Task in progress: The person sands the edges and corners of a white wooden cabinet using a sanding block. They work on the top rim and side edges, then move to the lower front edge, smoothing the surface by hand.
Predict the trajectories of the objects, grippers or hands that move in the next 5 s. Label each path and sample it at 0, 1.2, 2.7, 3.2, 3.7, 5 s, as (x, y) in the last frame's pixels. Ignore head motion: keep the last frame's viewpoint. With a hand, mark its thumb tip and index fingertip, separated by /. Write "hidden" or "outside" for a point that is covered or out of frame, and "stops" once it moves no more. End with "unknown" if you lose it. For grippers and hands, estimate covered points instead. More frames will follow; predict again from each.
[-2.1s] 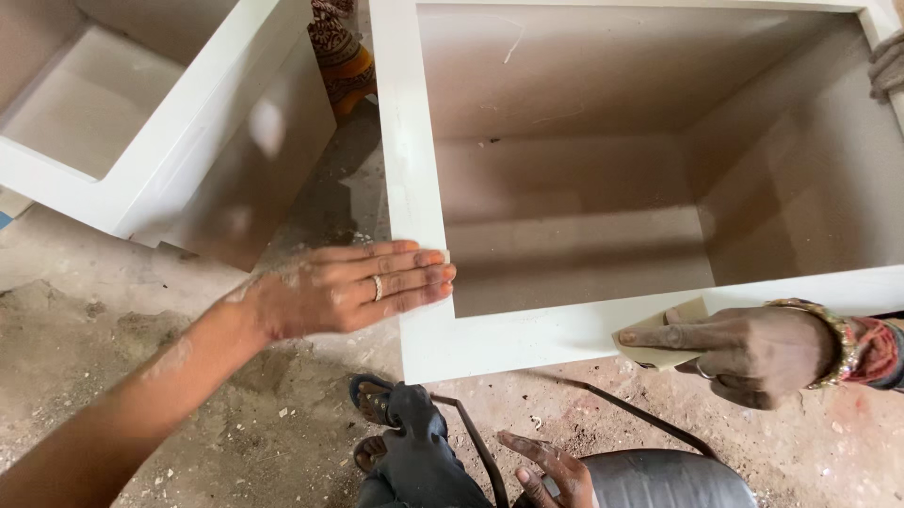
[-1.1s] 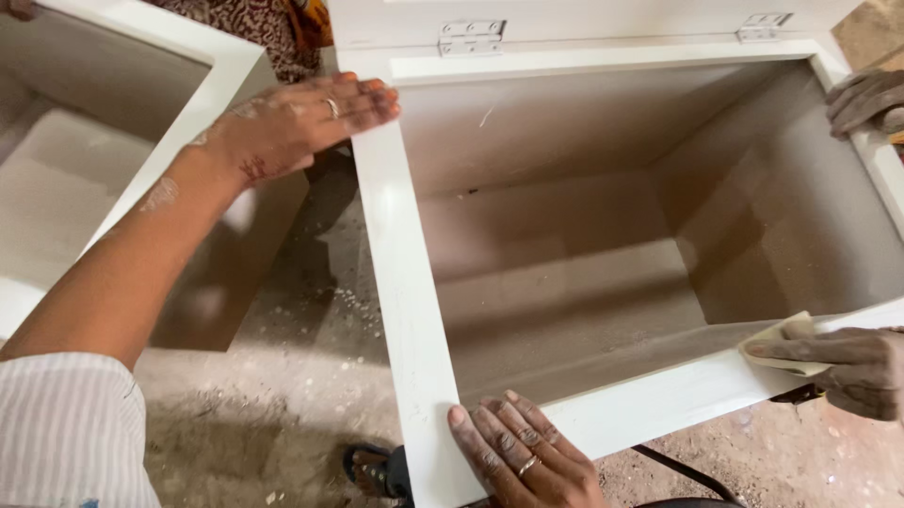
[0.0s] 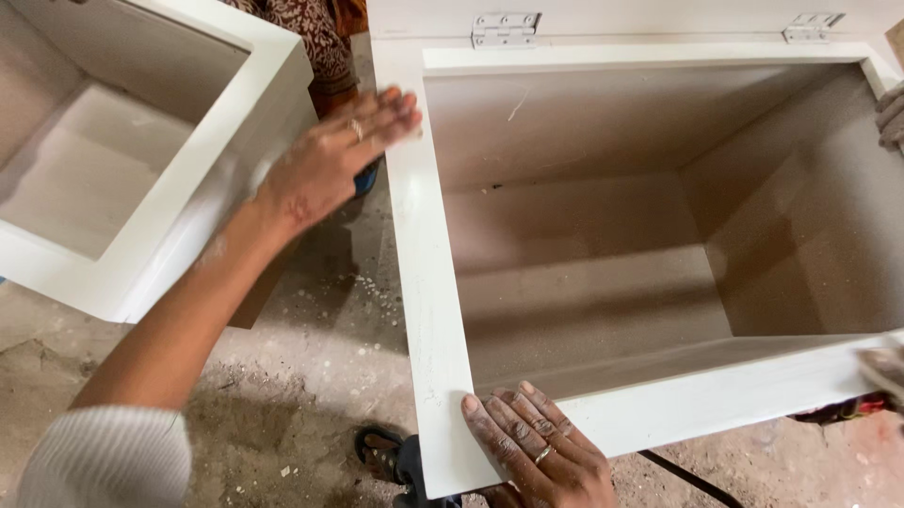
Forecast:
white sanding block: (410, 121) (395, 129) (408, 389) (402, 389) hidden hidden
small folded sandpaper piece: hidden hidden hidden (496, 259) (431, 319) (413, 286)
left hand: (343, 130)/(422, 114) (349, 144)/(406, 138) (417, 417)/(396, 341) (425, 442)/(390, 349) (457, 481)/(389, 388) (447, 485)/(389, 375)
right hand: (472, 470)/(474, 402) (473, 456)/(473, 407) (452, 502)/(477, 350) (517, 285)/(495, 253) (482, 307)/(440, 293) (468, 269)/(411, 288)

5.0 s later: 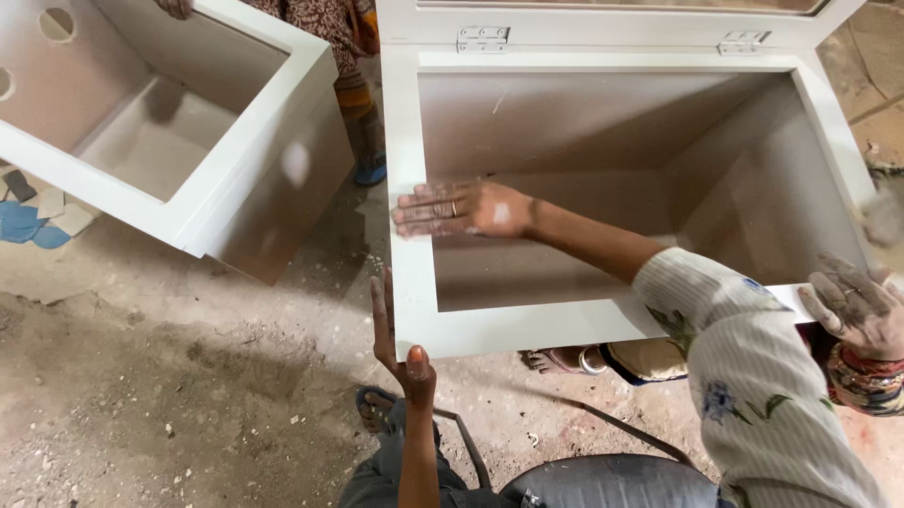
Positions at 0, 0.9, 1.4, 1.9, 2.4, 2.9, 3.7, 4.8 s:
small folded sandpaper piece: (403, 216) hidden hidden hidden (378, 61) (379, 54) (399, 37) (404, 45)
left hand: (413, 344)/(378, 277) (418, 345)/(400, 284) (422, 338)/(394, 293) (412, 333)/(393, 284) (406, 333)/(384, 288) (399, 334)/(376, 286) (399, 331)/(379, 290) (414, 338)/(393, 294)

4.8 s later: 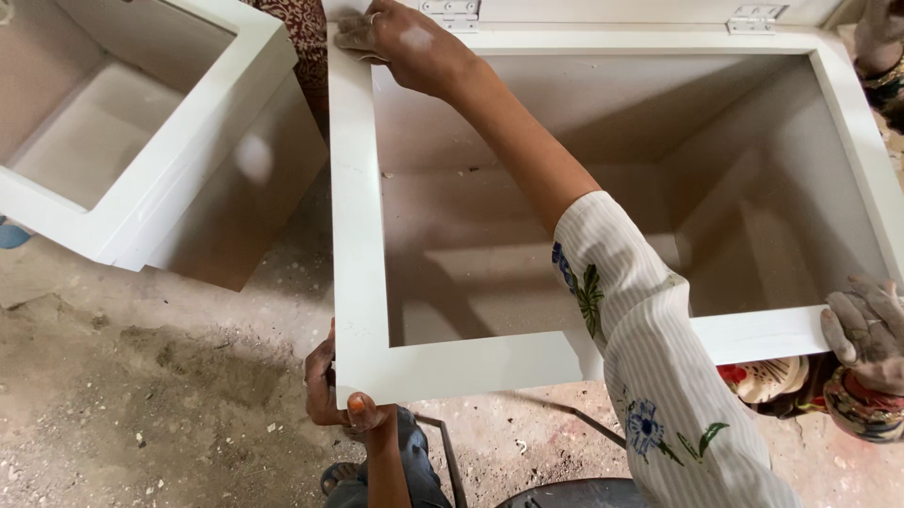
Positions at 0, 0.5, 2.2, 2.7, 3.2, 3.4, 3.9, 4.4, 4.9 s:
white sanding block: (333, 370) (340, 373) (338, 388) (348, 389) (347, 389) (340, 389) stops
small folded sandpaper piece: (353, 38) (348, 38) hidden (487, 28) (502, 19) (534, 12) (555, 24) (587, 14) (576, 30)
right hand: (376, 35)/(355, 30) (362, 49)/(359, 47) unknown

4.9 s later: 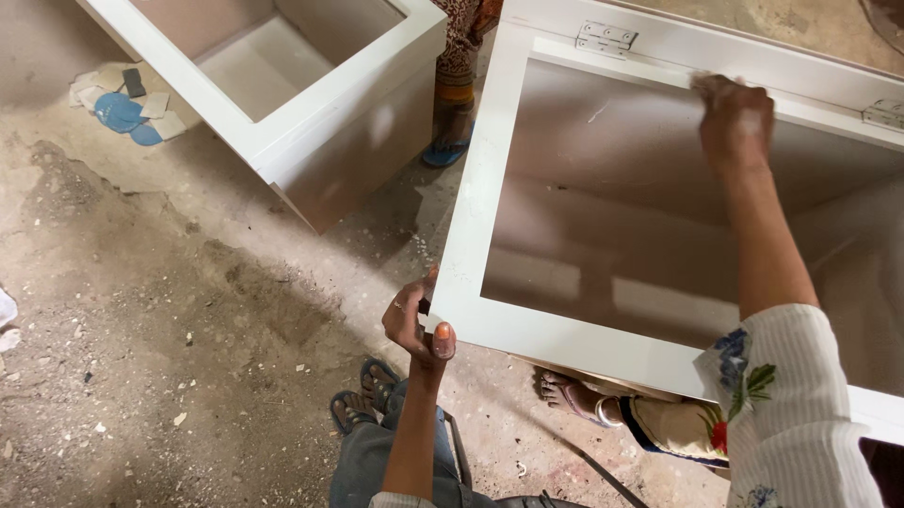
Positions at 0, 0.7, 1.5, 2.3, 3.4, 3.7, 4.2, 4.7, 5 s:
white sanding block: (424, 320) (420, 324) (421, 321) (418, 315) (416, 297) (413, 300) (416, 302) (420, 295) (431, 293)
small folded sandpaper piece: (703, 85) (676, 79) (739, 87) (632, 69) (664, 78) (757, 91) (768, 111) (633, 64) (545, 33)
right hand: (716, 91)/(706, 90) (680, 80)/(676, 91) (737, 89)/(731, 88) (640, 78)/(629, 66) (686, 89)/(668, 78) (774, 88)/(769, 83) (780, 109)/(771, 116) (686, 72)/(677, 70) (557, 49)/(546, 39)

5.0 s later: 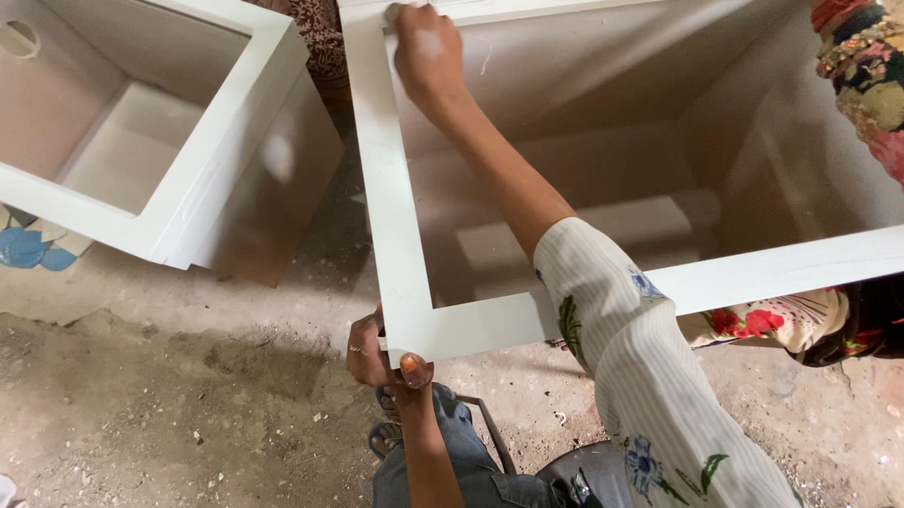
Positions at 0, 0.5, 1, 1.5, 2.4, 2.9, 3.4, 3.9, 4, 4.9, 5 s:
small folded sandpaper piece: (394, 16) hidden hidden hidden (363, 45) (357, 65) (359, 78) (366, 180) (355, 121) (361, 82) (371, 164)
left hand: (402, 363)/(385, 312) (400, 359)/(383, 307) (398, 355)/(380, 308) (394, 356)/(378, 305) (395, 352)/(377, 305) (391, 363)/(376, 314) (390, 359)/(376, 314) (388, 364)/(372, 310) (389, 363)/(372, 311) (384, 349)/(369, 301) (389, 350)/(372, 299)
right hand: (413, 28)/(399, 22) (371, 40)/(365, 42) (353, 27)/(344, 25) (355, 25)/(362, 20) (366, 43)/(361, 48) (372, 73)/(345, 69) (365, 82)/(349, 90) (396, 196)/(363, 199) (376, 142)/(348, 140) (391, 99)/(364, 95) (412, 161)/(372, 176)

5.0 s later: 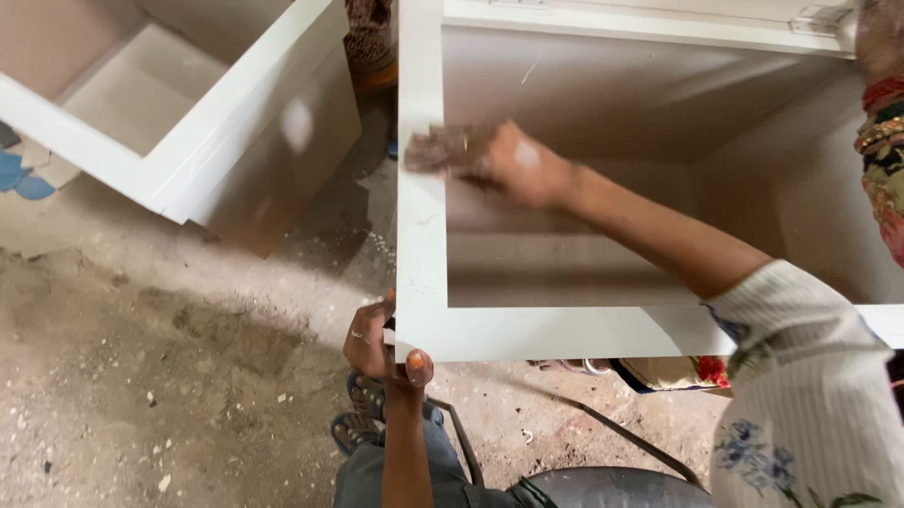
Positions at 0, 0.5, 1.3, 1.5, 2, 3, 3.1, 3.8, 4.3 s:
white sanding block: (390, 336) (387, 347) (402, 345) (409, 347) (407, 346) (405, 328) (405, 327) (395, 324) (388, 327)
small folded sandpaper piece: (420, 152) (396, 215) (397, 277) (413, 311) (439, 335) (470, 316) (576, 316) (685, 338) (491, 332)
left hand: (414, 349)/(397, 292) (408, 361)/(390, 300) (432, 342)/(386, 316) (436, 341)/(390, 314) (419, 352)/(395, 315) (419, 342)/(382, 304) (418, 339)/(385, 304) (407, 337)/(375, 303) (402, 332)/(365, 298)
right hand: (461, 157)/(419, 166) (435, 243)/(398, 240) (424, 293)/(391, 286) (434, 316)/(398, 306) (477, 347)/(437, 335) (467, 341)/(466, 311) (573, 338)/(561, 320) (688, 343)/(671, 333) (492, 361)/(480, 343)

